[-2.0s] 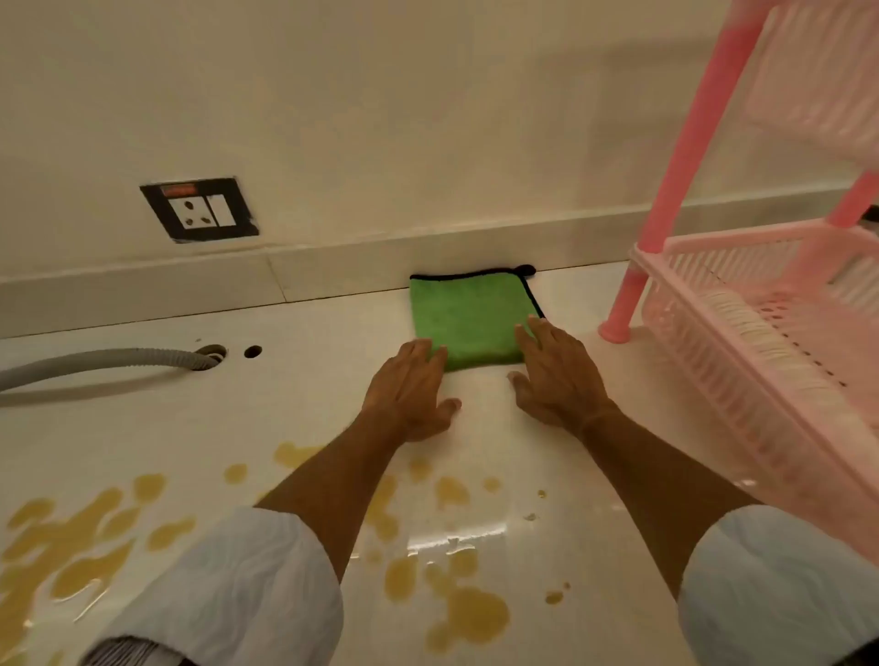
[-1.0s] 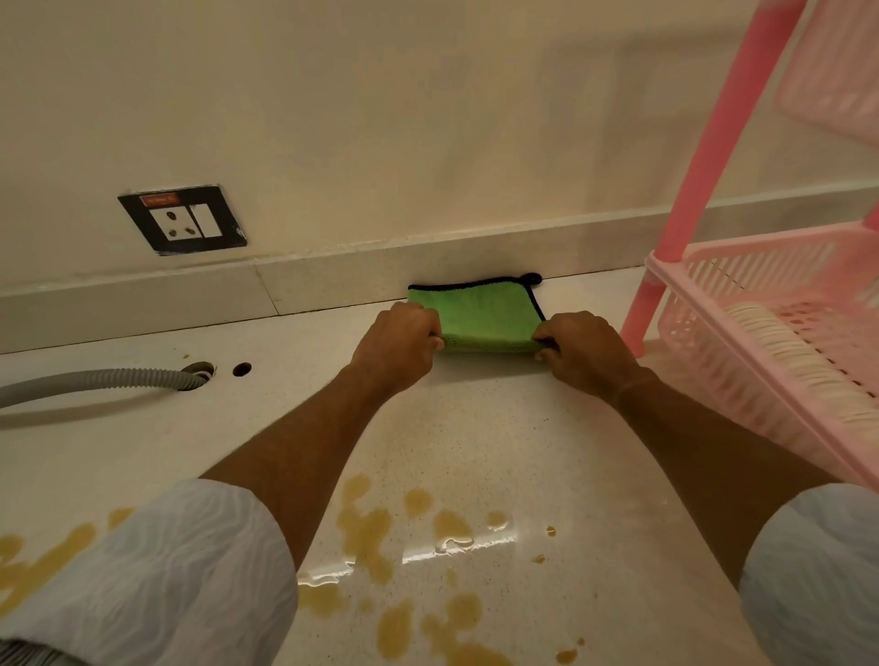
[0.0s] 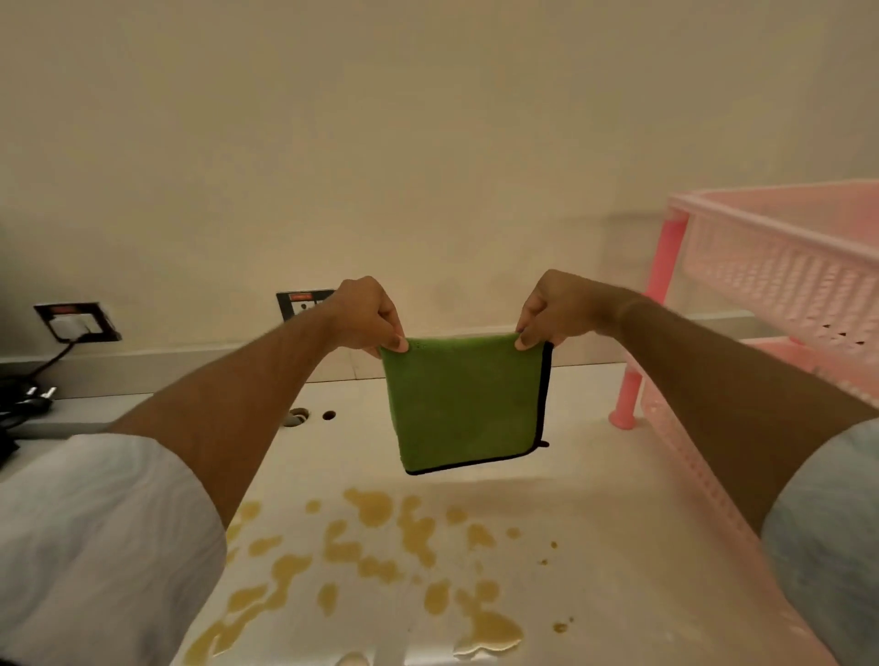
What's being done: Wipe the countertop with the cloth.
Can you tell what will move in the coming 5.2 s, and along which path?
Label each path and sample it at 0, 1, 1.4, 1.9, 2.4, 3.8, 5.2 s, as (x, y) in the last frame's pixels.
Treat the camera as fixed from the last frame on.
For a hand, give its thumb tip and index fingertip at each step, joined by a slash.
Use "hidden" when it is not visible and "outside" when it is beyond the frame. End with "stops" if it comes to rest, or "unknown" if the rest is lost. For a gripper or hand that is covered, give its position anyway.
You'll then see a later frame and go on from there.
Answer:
green cloth with black trim: (467, 401) (163, 480) (59, 490) (16, 597) (50, 621) (104, 652) (163, 638)
left hand: (402, 348)/(396, 342) (66, 421)/(69, 407) outside outside outside/(10, 581) (47, 573)/(61, 524) (85, 573)/(92, 522)
right hand: (521, 346)/(521, 340) (223, 400)/(246, 383) (138, 424)/(147, 421) (104, 594)/(131, 578) (111, 599)/(120, 606) (81, 625)/(146, 556) (138, 607)/(199, 546)

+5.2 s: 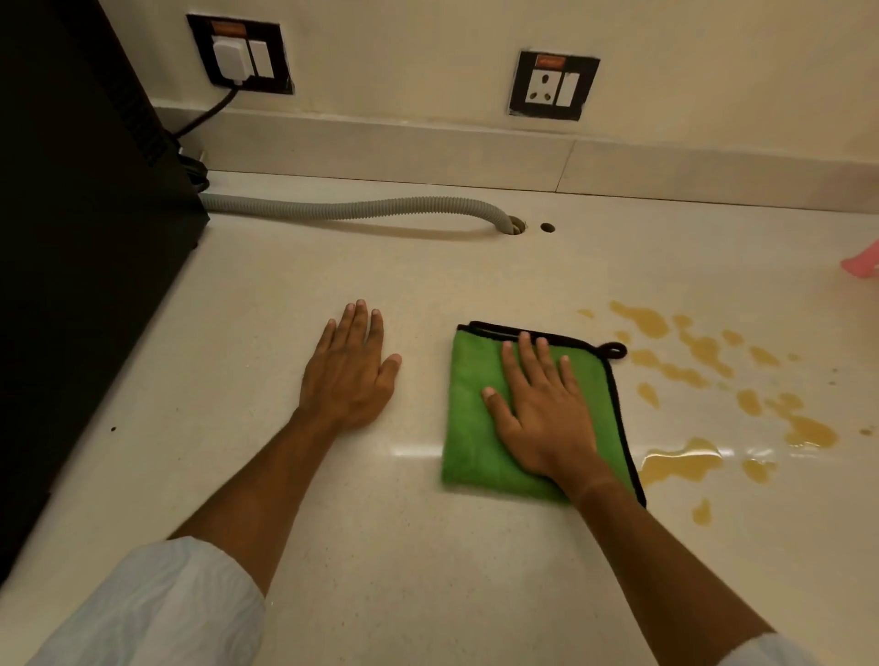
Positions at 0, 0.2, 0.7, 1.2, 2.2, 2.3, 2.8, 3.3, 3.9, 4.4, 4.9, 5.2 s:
green cloth with black trim: (538, 413) (546, 370) (564, 423) (563, 423) (642, 406) (651, 389) (632, 373) (687, 376) (743, 427) (754, 459) (758, 440) (749, 384)
left hand: (391, 353)/(370, 307) (393, 353)/(372, 308) (393, 353)/(374, 308) (395, 352)/(376, 307) (482, 347)/(462, 295) (497, 348)/(476, 295) (506, 354)/(484, 301) (504, 353)/(483, 302) (504, 354)/(484, 303) (508, 354)/(485, 303) (574, 367)/(550, 310) (582, 373)/(558, 313)
right hand: (489, 387)/(509, 339) (506, 337)/(541, 306) (518, 394)/(534, 345) (513, 405)/(528, 350) (600, 368)/(640, 336) (618, 348)/(662, 324) (590, 349)/(608, 310) (643, 344)/(682, 320) (693, 382)/(734, 356) (722, 418)/(732, 377) (769, 401)/(804, 388) (732, 351)/(790, 339)

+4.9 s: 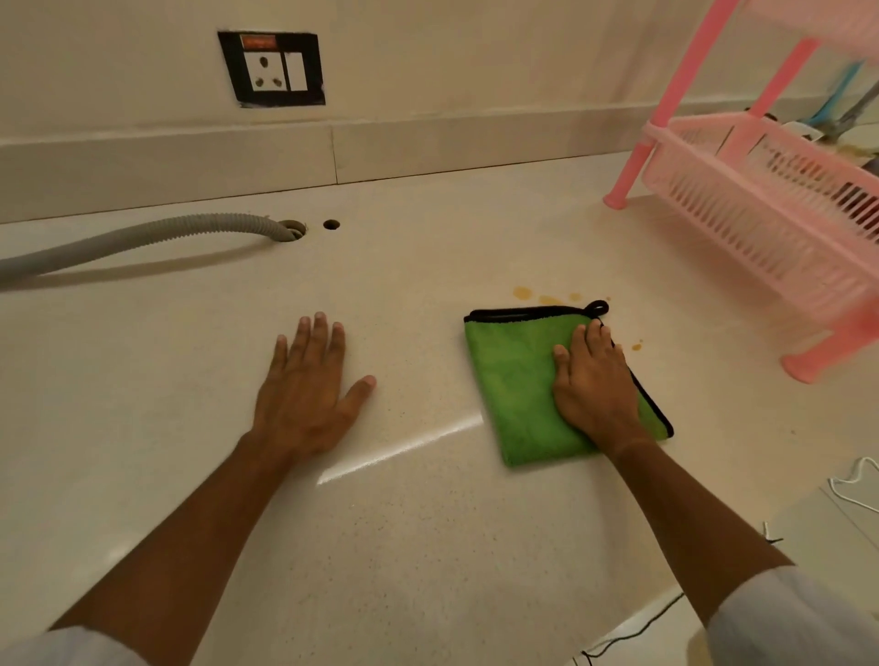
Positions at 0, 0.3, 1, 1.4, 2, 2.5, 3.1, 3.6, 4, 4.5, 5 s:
green cloth with black trim: (559, 383) (544, 332) (576, 336) (625, 335) (613, 353) (500, 348) (456, 279) (465, 335) (416, 403) (373, 401) (342, 366)
left hand: (367, 373)/(331, 318) (374, 377)/(340, 318) (374, 379)/(340, 319) (374, 378)/(340, 319) (375, 378)/(341, 319) (372, 377)/(339, 318) (372, 374)/(337, 313) (256, 398)/(216, 335) (241, 415)/(197, 355) stops
right hand: (555, 347)/(583, 323) (520, 307)/(567, 281) (557, 318)/(584, 289) (603, 310)/(648, 296) (600, 329)/(634, 308) (478, 332)/(493, 292) (442, 261)/(466, 236) (441, 313)/(465, 287) (386, 385)/(399, 336) (346, 379)/(358, 334) (311, 346)/(340, 304)

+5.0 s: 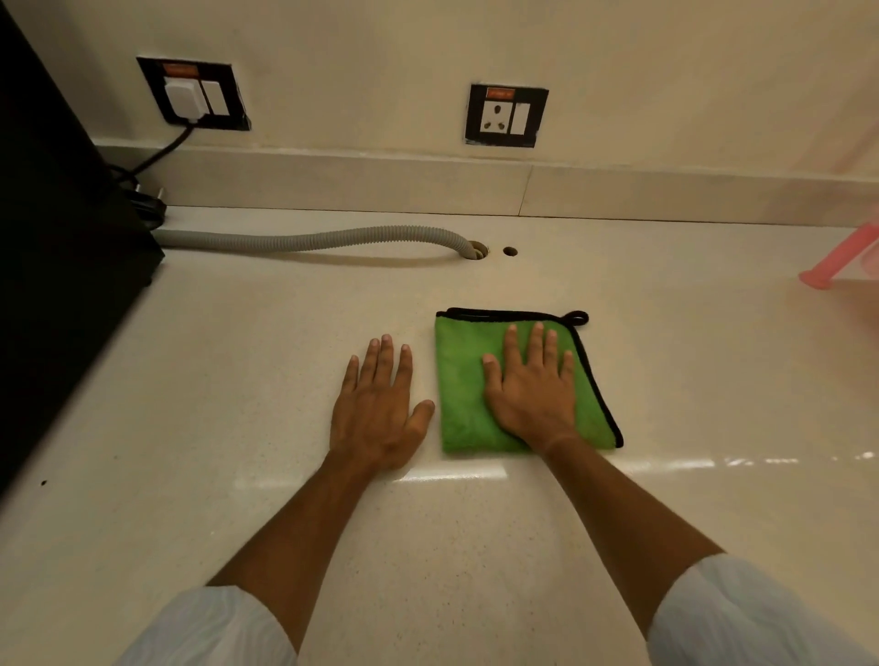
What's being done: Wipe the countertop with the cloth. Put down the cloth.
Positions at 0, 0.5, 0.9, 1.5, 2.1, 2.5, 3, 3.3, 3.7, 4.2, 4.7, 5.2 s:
green cloth with black trim: (519, 380) (516, 386) (514, 387) (540, 389) (545, 382) (549, 369) (576, 337) (611, 330) (704, 289) (805, 259) (801, 189) (769, 284)
left hand: (427, 397)/(402, 339) (429, 397)/(406, 338) (461, 412)/(432, 341) (476, 465)/(475, 435) (465, 436)/(470, 427) (470, 409)/(476, 401) (493, 302)/(495, 288) (535, 254)/(527, 241) (632, 215)/(627, 202) (749, 192)/(748, 180) (759, 133)/(757, 131) (720, 313)/(721, 318)
right hand: (491, 356)/(517, 324) (530, 370)/(553, 336) (570, 402)/(596, 356) (585, 447)/(575, 432) (602, 434)/(590, 435) (625, 410)/(614, 416) (654, 306)/(647, 300) (706, 270)/(695, 261) (803, 238)/(792, 233) outside/(872, 207) (869, 154)/(854, 154) (811, 325)/(812, 324)

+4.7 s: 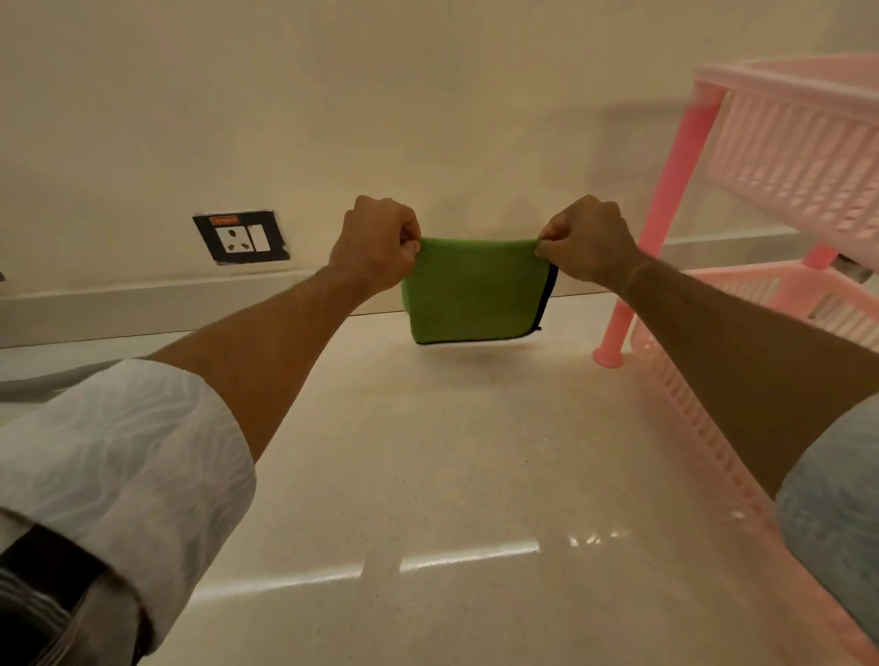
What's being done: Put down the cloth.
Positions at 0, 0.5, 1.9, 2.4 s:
green cloth with black trim: (478, 290) (488, 386) (478, 356) (475, 347)
left hand: (410, 242)/(415, 239) (433, 426)/(438, 430) (472, 353)/(448, 323) (469, 344)/(447, 315)
right hand: (545, 246)/(539, 245) (554, 423)/(559, 421) (477, 349)/(493, 316) (475, 340)/(491, 308)

